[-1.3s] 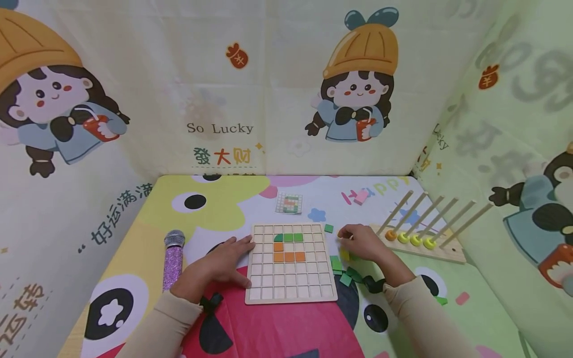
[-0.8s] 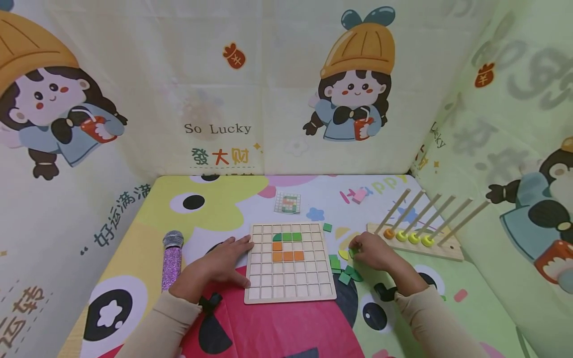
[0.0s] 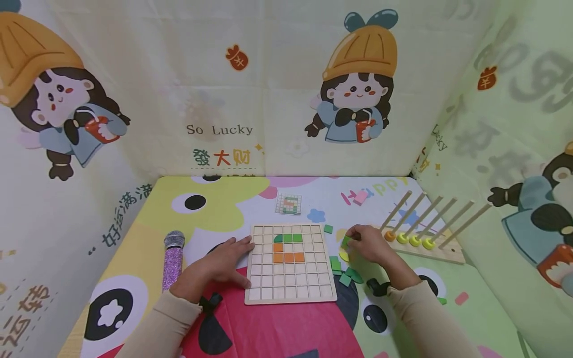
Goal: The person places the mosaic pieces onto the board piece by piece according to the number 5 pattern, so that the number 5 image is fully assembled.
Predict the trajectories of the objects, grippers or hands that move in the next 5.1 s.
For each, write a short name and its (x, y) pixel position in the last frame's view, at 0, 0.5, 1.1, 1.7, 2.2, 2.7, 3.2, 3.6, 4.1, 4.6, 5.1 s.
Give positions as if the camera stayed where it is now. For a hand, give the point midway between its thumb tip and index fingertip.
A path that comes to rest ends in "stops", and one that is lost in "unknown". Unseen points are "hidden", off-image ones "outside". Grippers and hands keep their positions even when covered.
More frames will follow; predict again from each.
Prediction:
light green square tile: (346, 242) (323, 236) (307, 236) stops
yellow rounded tile: (344, 256) (344, 256) (344, 256) (344, 256) (344, 256) (344, 256) (343, 254) (344, 253) (337, 246) (322, 247) (312, 250)
right hand: (349, 242) (325, 236) (309, 234) (306, 237) (315, 237) (341, 253) (346, 259) (344, 258) (337, 250) (321, 250) (312, 255)

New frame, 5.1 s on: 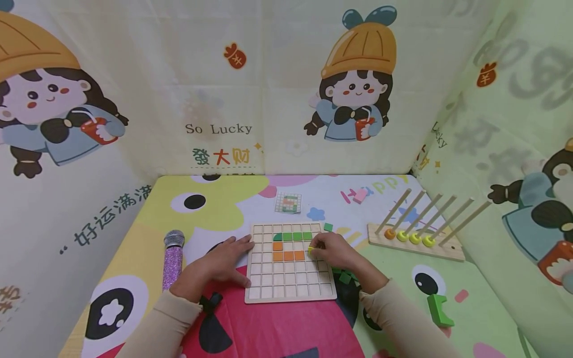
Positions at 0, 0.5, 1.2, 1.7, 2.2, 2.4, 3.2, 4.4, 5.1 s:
teal square tile: (329, 227) (329, 227) (329, 227) (328, 227) (327, 227) (327, 227) (314, 254) (310, 265) (311, 266)
right hand: (311, 254) (308, 256) (314, 250) (331, 228) (329, 229) (329, 228) (317, 254) (312, 268) (334, 261)

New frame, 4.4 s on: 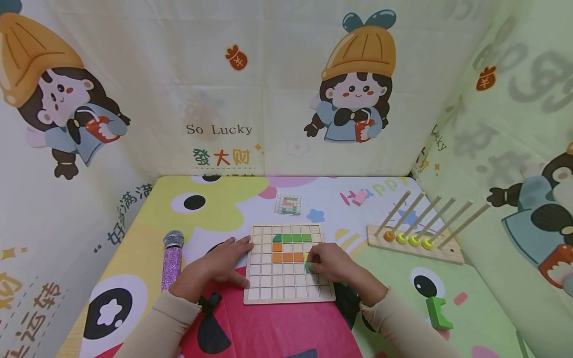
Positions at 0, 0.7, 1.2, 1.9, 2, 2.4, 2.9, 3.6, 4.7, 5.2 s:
teal square tile: (333, 260) (333, 260) (331, 259) (332, 260) (333, 260) (329, 258) (318, 267) (311, 278) stops
right hand: (311, 269) (332, 263) (335, 260) (334, 265) (334, 264) (334, 259) (321, 267) (313, 279) (320, 274) (340, 272)

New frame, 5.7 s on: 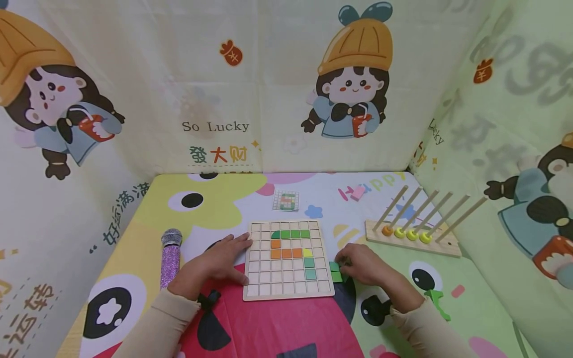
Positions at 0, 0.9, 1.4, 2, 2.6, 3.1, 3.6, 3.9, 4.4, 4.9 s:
dark green quarter-circle tile: hidden hidden hidden (345, 266) (347, 265) (342, 254) (317, 273) (310, 283) stops
right hand: (339, 268) (333, 268) (339, 263) (345, 268) (346, 268) (344, 260) (319, 275) (312, 285) stops

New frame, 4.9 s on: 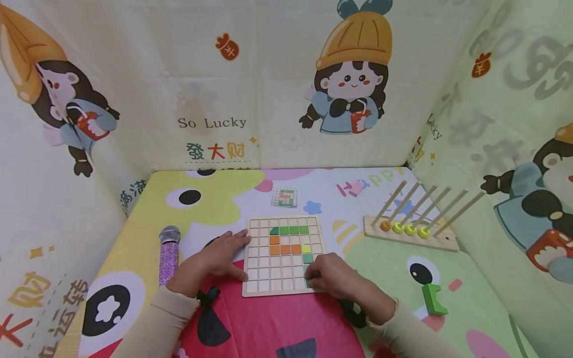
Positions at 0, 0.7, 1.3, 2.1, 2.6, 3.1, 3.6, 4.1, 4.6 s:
teal square tile: hidden (333, 259) (334, 258) (308, 266) (297, 280) (297, 284) stops
right hand: (309, 284) (332, 262) (335, 262) (311, 271) (298, 280) (300, 284) (307, 275) (336, 268) (343, 276)

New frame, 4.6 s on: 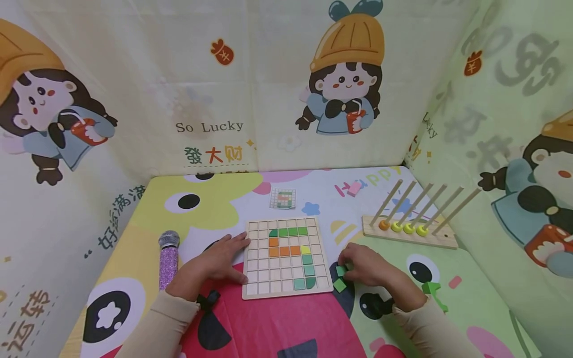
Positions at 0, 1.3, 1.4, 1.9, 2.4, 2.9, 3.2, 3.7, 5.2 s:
teal square tile: (341, 271) (295, 275) (292, 278) (286, 281) stops
right hand: (342, 276) (297, 276) (293, 279) (287, 281) (288, 286) (293, 279) (321, 269) (353, 276) (351, 270)

